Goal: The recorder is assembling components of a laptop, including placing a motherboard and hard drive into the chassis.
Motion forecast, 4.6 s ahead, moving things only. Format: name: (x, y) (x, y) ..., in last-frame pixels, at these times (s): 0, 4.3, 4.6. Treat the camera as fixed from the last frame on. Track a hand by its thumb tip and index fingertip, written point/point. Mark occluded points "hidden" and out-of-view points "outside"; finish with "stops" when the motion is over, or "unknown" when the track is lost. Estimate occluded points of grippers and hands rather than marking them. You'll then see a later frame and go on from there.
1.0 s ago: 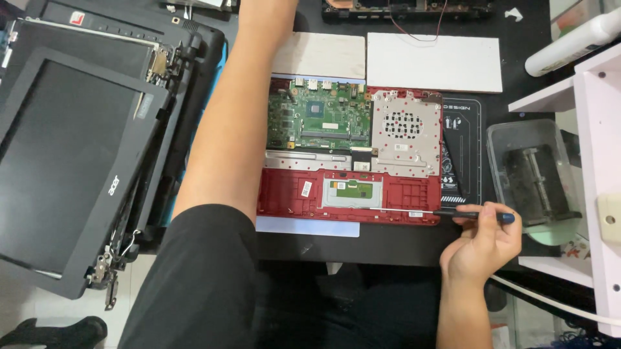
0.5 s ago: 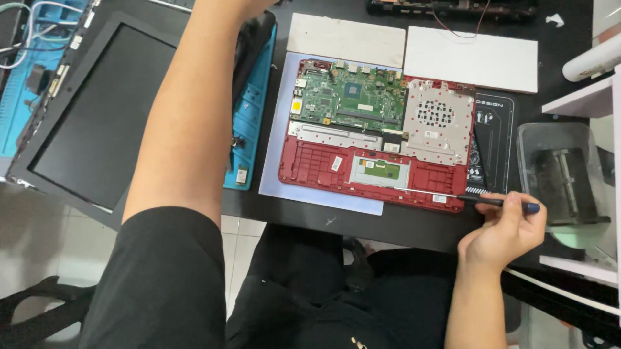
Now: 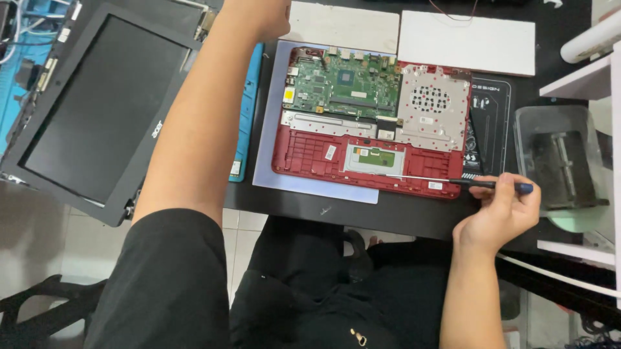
left hand: (279, 20)/(282, 14) (291, 29)/(296, 26) unknown

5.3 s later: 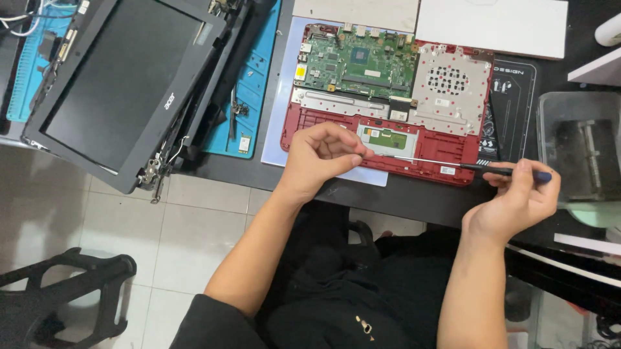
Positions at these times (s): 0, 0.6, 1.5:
screwdriver with dark blue handle: (468, 166) (468, 169) (476, 192)
tiny screw: (367, 154) (362, 165) (365, 173)
left hand: (356, 160)/(352, 147) (356, 168)/(346, 168) (363, 174)/(350, 172)
right hand: (528, 162)/(527, 164) (530, 169)/(528, 171) (538, 200)/(537, 199)

